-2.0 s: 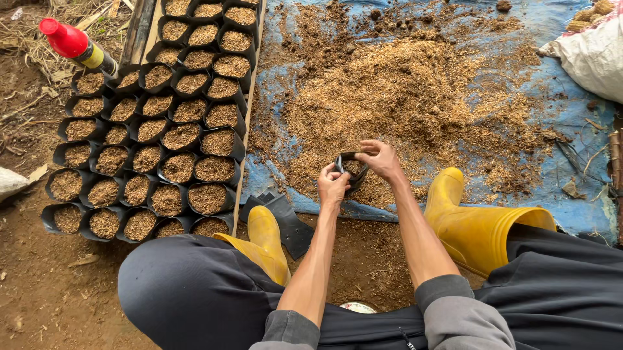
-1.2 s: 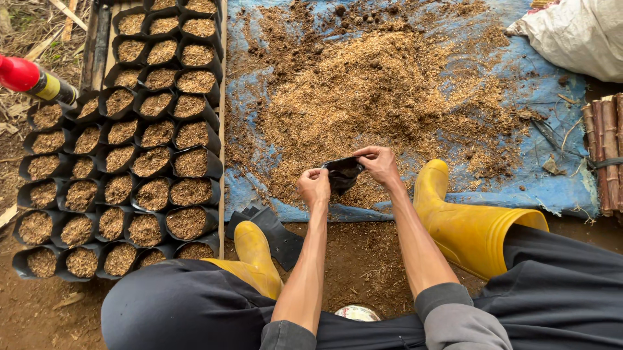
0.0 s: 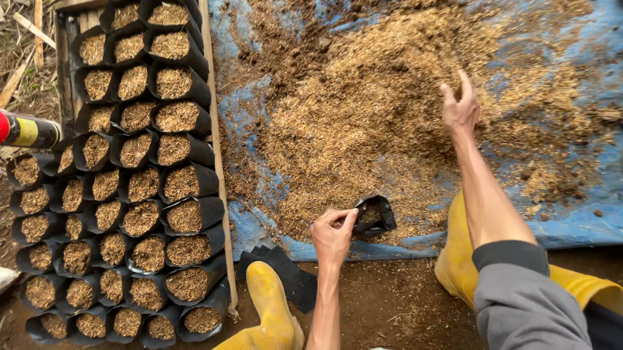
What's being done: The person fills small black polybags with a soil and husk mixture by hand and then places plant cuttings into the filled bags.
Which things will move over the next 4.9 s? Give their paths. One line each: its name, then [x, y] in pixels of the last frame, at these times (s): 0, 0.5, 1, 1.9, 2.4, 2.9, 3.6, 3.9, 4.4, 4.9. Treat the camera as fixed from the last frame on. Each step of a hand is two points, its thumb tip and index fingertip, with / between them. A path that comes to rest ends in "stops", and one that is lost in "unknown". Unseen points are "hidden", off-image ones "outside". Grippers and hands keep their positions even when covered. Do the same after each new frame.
small black polybag: [373, 216] [372, 216] [372, 221] [370, 231] [371, 226] [370, 222] [361, 224] stops
left hand: [357, 212]/[355, 213] [354, 212]/[353, 211] [353, 214]/[352, 213] [358, 216]/[357, 214] [359, 213]/[356, 210] [354, 209]/[353, 207] [342, 213]/[341, 210] [340, 218]/[338, 215] [336, 214]/[334, 210] [350, 213]/[341, 213]
right hand: [443, 85]/[459, 72] [414, 117]/[426, 111] [437, 136]/[422, 137] [401, 181]/[383, 188] [396, 181]/[377, 187] [389, 188]/[361, 192] [372, 225]/[370, 209] [375, 225]/[372, 217] [370, 236]/[371, 227] [373, 245]/[375, 244]

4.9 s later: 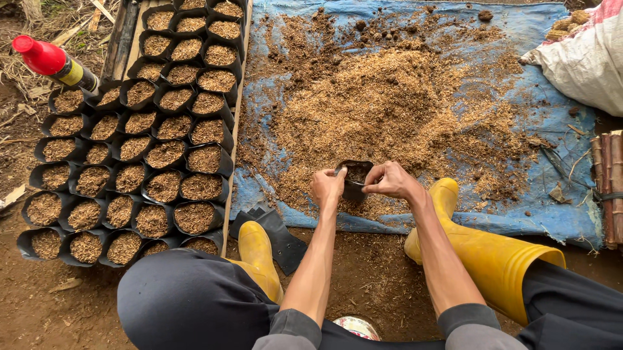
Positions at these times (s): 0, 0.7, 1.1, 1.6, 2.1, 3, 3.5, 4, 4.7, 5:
small black polybag: [354, 180] [354, 177] [359, 178] [356, 182] [358, 180] [364, 173] [366, 176] stops
left hand: [346, 172]/[338, 175] [330, 178]/[331, 169] [340, 176]/[339, 174] [350, 179]/[337, 170] [345, 171]/[340, 172] [349, 162]/[346, 164] [351, 168]/[347, 168] [357, 169]/[353, 169] [355, 166]/[353, 165] [353, 165]/[353, 165]
right hand: [363, 190]/[365, 190] [377, 168]/[376, 166] [365, 172]/[378, 169] [367, 185]/[368, 175] [412, 149]/[411, 155] [404, 131]/[412, 129] [393, 133]/[398, 135] [421, 130]/[409, 130] [388, 140]/[377, 136] [386, 143]/[377, 141]

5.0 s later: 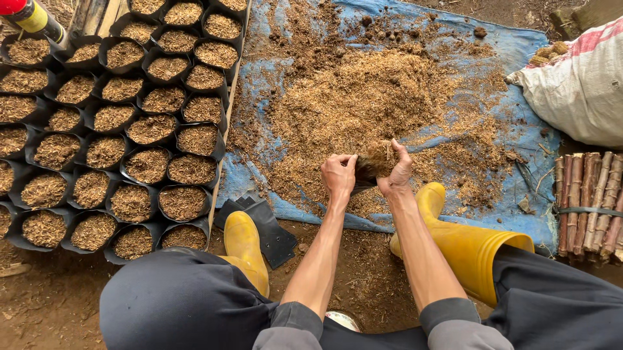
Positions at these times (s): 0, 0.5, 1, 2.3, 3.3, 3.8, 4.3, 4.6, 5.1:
small black polybag: [364, 174] [365, 175] [365, 174] [353, 183] [356, 178] [359, 179] [365, 194] [372, 188] [372, 189]
left hand: [354, 160]/[353, 160] [355, 160]/[354, 160] [355, 160]/[353, 161] [330, 175]/[332, 171] [350, 167]/[346, 165] [353, 173]/[348, 164] [364, 179]/[368, 176] [354, 178]/[353, 178] [367, 173]/[363, 173]
right hand: [392, 142]/[383, 139] [393, 141]/[382, 145] [399, 139]/[377, 143] [402, 185]/[404, 180] [372, 137]/[393, 137] [377, 146]/[387, 141] [400, 138]/[402, 141] [424, 136]/[423, 140] [407, 144]/[399, 139]

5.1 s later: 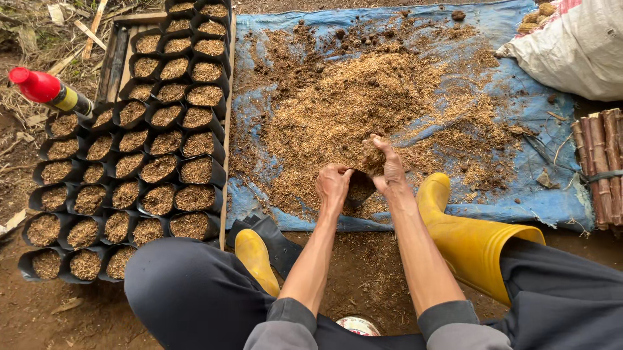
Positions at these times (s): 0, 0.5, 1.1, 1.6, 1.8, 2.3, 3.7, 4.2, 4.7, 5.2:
small black polybag: [360, 189] [359, 186] [358, 187] [357, 188] [354, 186] [349, 185] [356, 174] [355, 173] [357, 177] [359, 184]
left hand: [352, 173]/[349, 174] [352, 167]/[351, 169] [348, 170]/[348, 166] [346, 169]/[348, 167] [342, 167]/[344, 167] [336, 168]/[337, 168] [340, 171]/[338, 171] [338, 170]/[337, 170] [346, 173]/[344, 173] [347, 173]/[346, 174]
right hand: [377, 139]/[373, 136] [383, 140]/[366, 144] [377, 149]/[358, 153] [373, 152]/[351, 156] [366, 155]/[348, 157] [351, 176]/[341, 160] [374, 108]/[389, 107] [358, 127]/[369, 125] [378, 123]/[372, 124] [382, 128]/[370, 126]

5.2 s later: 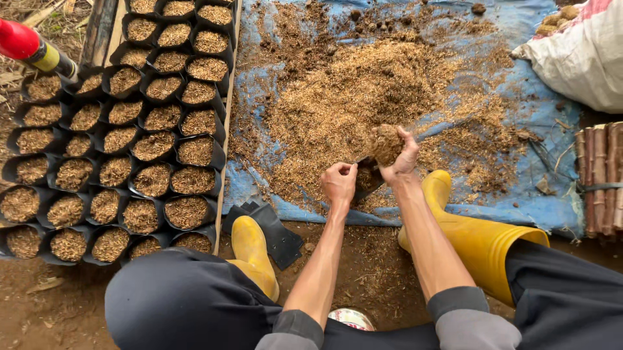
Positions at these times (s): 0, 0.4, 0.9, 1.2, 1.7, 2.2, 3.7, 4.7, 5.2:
small black polybag: [367, 181] [367, 180] [366, 180] [367, 179] [366, 179] [367, 180] [363, 181] [355, 181] [349, 180]
left hand: [356, 169]/[354, 170] [353, 167]/[352, 171] [353, 167]/[353, 170] [353, 168]/[353, 171] [353, 169]/[353, 171] [351, 169]/[350, 171] [346, 173]/[346, 174] outside unknown
right hand: [399, 126]/[386, 123] [401, 141]/[389, 139] [395, 138]/[377, 144] [394, 138]/[376, 145] [391, 139]/[373, 146] [365, 152]/[366, 156] [364, 183]/[362, 171] [359, 170]/[362, 164] [356, 174]/[356, 168]

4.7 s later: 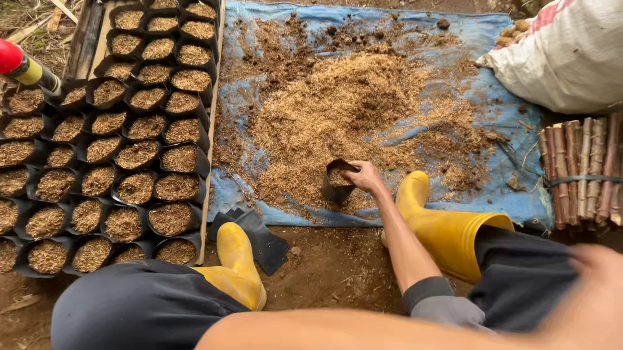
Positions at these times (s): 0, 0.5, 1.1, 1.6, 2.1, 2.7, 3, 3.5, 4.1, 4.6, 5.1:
right hand: [342, 171]/[345, 166] [340, 175]/[339, 170] [336, 176]/[340, 167] [335, 167]/[340, 167] [350, 148]/[359, 140] [330, 148]/[339, 140] [348, 137]/[351, 142] [374, 121]/[362, 123] [361, 149]/[354, 151] [357, 154]/[348, 158] [346, 163]/[343, 155]

